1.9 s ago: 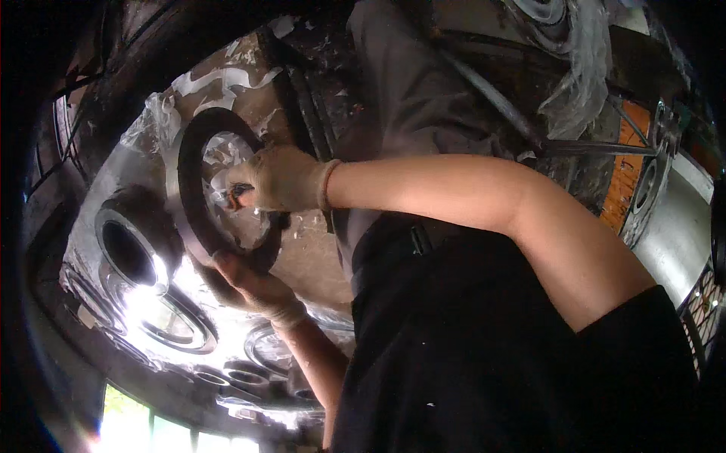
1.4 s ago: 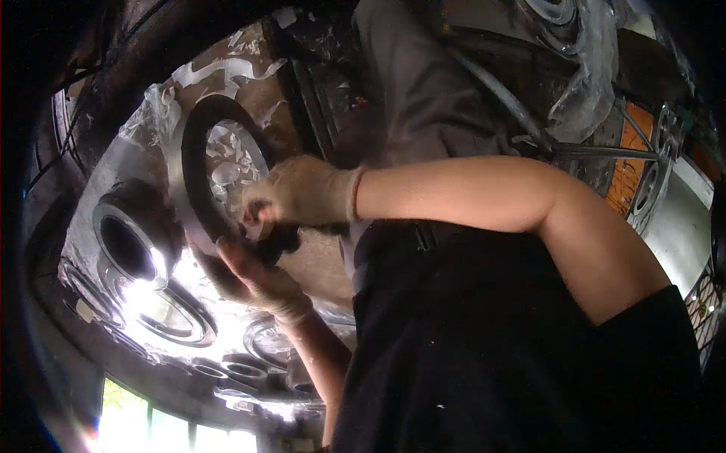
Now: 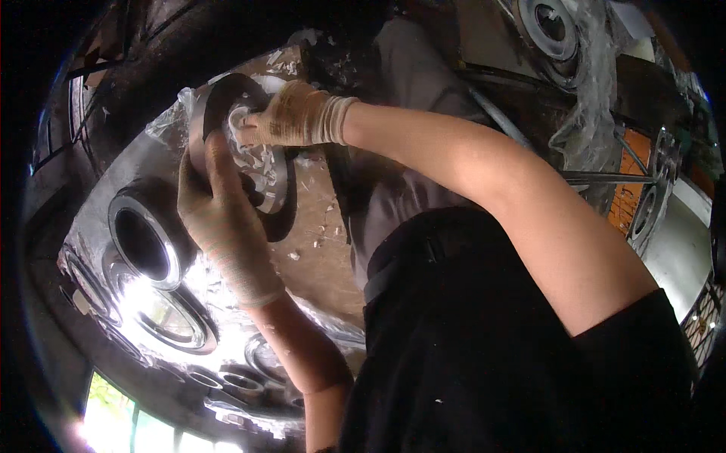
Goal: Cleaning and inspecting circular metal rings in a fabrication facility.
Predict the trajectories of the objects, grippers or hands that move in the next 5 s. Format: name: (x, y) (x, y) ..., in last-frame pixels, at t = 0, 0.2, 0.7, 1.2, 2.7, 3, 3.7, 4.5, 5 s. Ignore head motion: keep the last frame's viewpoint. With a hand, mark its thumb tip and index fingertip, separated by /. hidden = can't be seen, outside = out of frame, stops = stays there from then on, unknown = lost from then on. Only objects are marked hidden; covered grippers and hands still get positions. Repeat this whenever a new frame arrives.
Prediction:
dark metal ring with pale face: (245, 156) (241, 156) (247, 142) (251, 185) (250, 172) (234, 171) (255, 179) (252, 146) (254, 139)
black rag: hidden hidden hidden (317, 239) hidden hidden (321, 207) hidden hidden
left hand: (216, 136)/(214, 136) (210, 125)/(210, 126) (238, 148)/(230, 118) (248, 197)/(229, 188) (234, 152)/(231, 142) (202, 150)/(213, 146) (236, 220)/(215, 200) (223, 124)/(235, 138) (235, 92)/(250, 111)
right hand: (261, 144)/(249, 136) (258, 182)/(249, 172) (256, 124)/(246, 110) (283, 220)/(272, 206) (264, 150)/(254, 142) (269, 191)/(253, 187) (262, 175)/(253, 159) (267, 154)/(256, 147) (263, 140)/(256, 128)

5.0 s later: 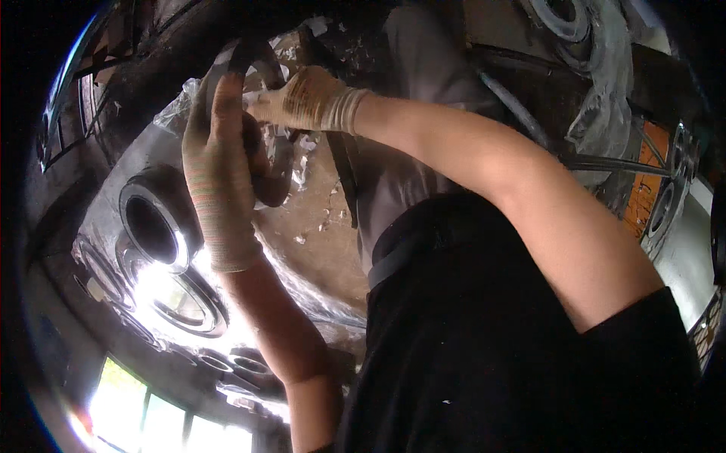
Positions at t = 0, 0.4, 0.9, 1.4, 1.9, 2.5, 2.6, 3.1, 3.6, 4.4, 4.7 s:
dark metal ring with pale face: (247, 122) (255, 126) (249, 131) (244, 124) (243, 125) (244, 123) (247, 122) (258, 158) (264, 175) (259, 171) (255, 170)
black rag: hidden hidden hidden hidden hidden hidden hidden (299, 158) hidden hidden (310, 216)
left hand: (225, 79)/(244, 96) (222, 83)/(244, 90) (212, 83)/(232, 82) (211, 85)/(232, 81) (208, 69)/(230, 63) (206, 69)/(233, 76) (210, 74)/(234, 79) (267, 181)/(236, 164) (235, 154)/(242, 138) (228, 136)/(245, 144) (226, 128)/(241, 142)
right hand: (267, 124)/(261, 113) (277, 129)/(263, 120) (263, 115)/(256, 108) (254, 100)/(246, 92) (258, 113)/(258, 100) (263, 125)/(261, 118) (255, 113)/(252, 102) (267, 140)/(262, 133) (270, 144)/(264, 136) (275, 150)/(260, 145) (293, 190)/(277, 186)

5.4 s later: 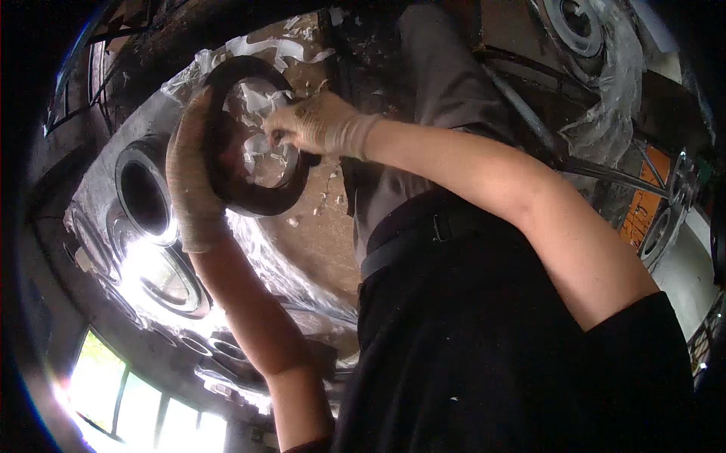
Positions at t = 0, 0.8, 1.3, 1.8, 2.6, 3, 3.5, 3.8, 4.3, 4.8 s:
dark metal ring with pale face: (254, 136) (239, 143) (237, 146) (248, 142) (248, 137) (245, 135) (248, 131) (249, 137) (263, 167) (263, 165)
black rag: (310, 185) (317, 168) (235, 198) (254, 184) (259, 191) (276, 198) (309, 254) (231, 340) (236, 148) (215, 107)
left hand: (202, 102)/(220, 113) (174, 116)/(193, 111) (186, 110)/(206, 90) (190, 107)/(217, 91) (195, 108)/(221, 93) (211, 106)/(211, 87) (221, 101)/(221, 78) (206, 136)/(206, 115) (230, 172)/(238, 154) (237, 186)/(221, 168)
right hand: (285, 140)/(269, 139) (304, 155)/(272, 148) (216, 169)/(216, 170) (227, 154)/(222, 138) (230, 159)/(227, 148) (253, 175)/(254, 160) (294, 200)/(281, 165) (320, 237)/(295, 185) (233, 132)/(222, 111) (225, 97)/(225, 85)

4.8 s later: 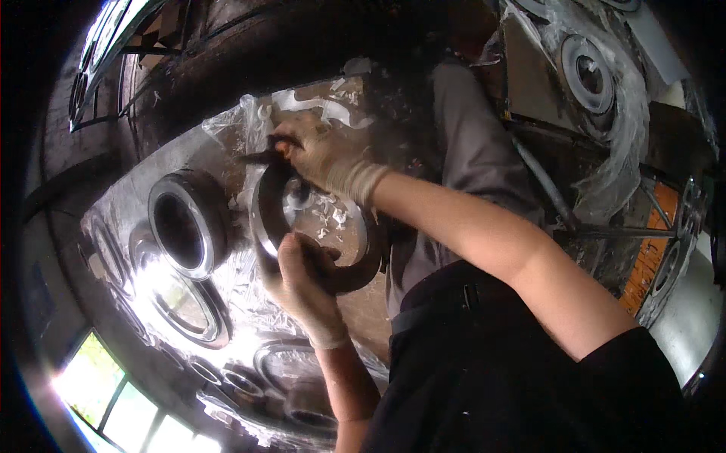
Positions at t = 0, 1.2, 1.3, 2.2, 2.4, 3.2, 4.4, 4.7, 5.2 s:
dark metal ring with pale face: (315, 222) (310, 213) (312, 214) (299, 217) (304, 210) (307, 207) (276, 201) stops
black rag: (267, 156) (347, 257) (352, 255) (349, 276) (349, 273) (350, 262) (279, 250) (333, 213) (288, 172)
left hand: (291, 240)/(271, 218) (272, 208)/(284, 214) (274, 209)/(285, 214) (252, 202)/(264, 214) (251, 191)/(262, 204) (246, 165)/(268, 152) (223, 187)/(244, 173) (216, 195)/(233, 176) (196, 208)/(232, 183)
right hand: (278, 148)/(278, 135) (347, 243)/(340, 227) (347, 238)/(339, 221) (346, 245)/(326, 232) (350, 204)/(321, 195) (328, 239)/(313, 232) (292, 249)/(283, 223) (340, 218)/(332, 183) (353, 293)/(329, 279)

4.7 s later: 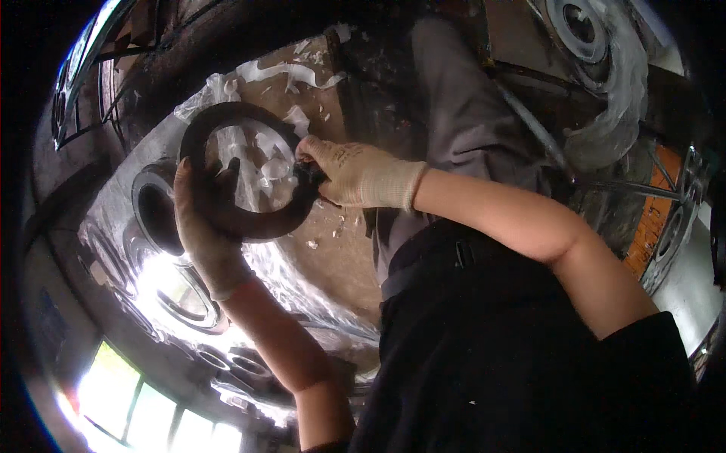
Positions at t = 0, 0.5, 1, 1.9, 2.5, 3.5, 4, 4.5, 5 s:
dark metal ring with pale face: (247, 172) (248, 169) (262, 174) (286, 326) (284, 331) (462, 189) (564, 108) (556, 50) (563, 25)
black rag: (307, 177) (254, 139) (194, 97) (264, 30) (261, 58) (601, 184) (646, 247) (623, 141) hidden
white film scraps: (292, 74) (292, 74) (285, 70) (275, 63) (271, 72) hidden hidden hidden hidden
left hand: (182, 173)/(201, 152) (164, 189)/(200, 159) (194, 205)/(228, 172) (280, 357)/(279, 345) (276, 354)/(297, 356) (424, 296)/(486, 275) (439, 113)/(419, 74) (518, 32)/(484, 5) (542, 13)/outside
right hand: (315, 181)/(304, 146) (336, 259)/(310, 247) (226, 99)/(221, 79) (271, 48)/(272, 34) (281, 65)/(278, 52) (533, 97)/(486, 122) (666, 151)/(628, 101) (601, 69)/(601, 97) (593, 42)/(597, 65)

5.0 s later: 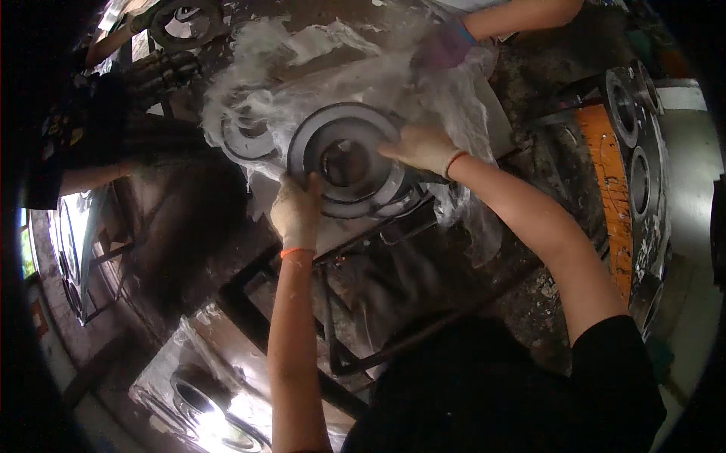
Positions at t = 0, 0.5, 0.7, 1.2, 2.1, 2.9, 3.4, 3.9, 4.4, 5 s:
dark metal ring with pale face: (346, 159) (341, 158) (341, 157) (321, 186) (303, 221) (312, 212) (342, 179) stops
black rag: hidden hidden hidden hidden hidden hidden (598, 247) (629, 244) (417, 278) (203, 383)
small wide gray metal ring: (345, 159) (343, 157) (341, 155) (323, 187) (306, 229) (315, 217) (348, 184) (346, 191) stops
large rusty metal ring: (380, 170) (380, 170) (380, 170) (380, 171) (388, 162) (423, 202) (485, 201) (454, 195) (267, 305) (193, 418)
left hand: (315, 177)/(289, 177) (354, 215)/(347, 177) (341, 201)/(347, 176) (332, 243)/(333, 212) (320, 278)/(317, 255) (337, 273)/(329, 237) (382, 230)/(375, 204) (344, 216)/(370, 191) (238, 434)/(233, 324) (202, 449)/(200, 418)
right hand: (379, 150)/(412, 154) (392, 151)/(408, 150) (414, 196)/(412, 172) (403, 221)/(387, 201) (378, 224)/(387, 198) (461, 227)/(455, 187) (559, 195)/(538, 176) (585, 157)/(567, 178) (381, 254)/(376, 250) (182, 377)/(183, 363)

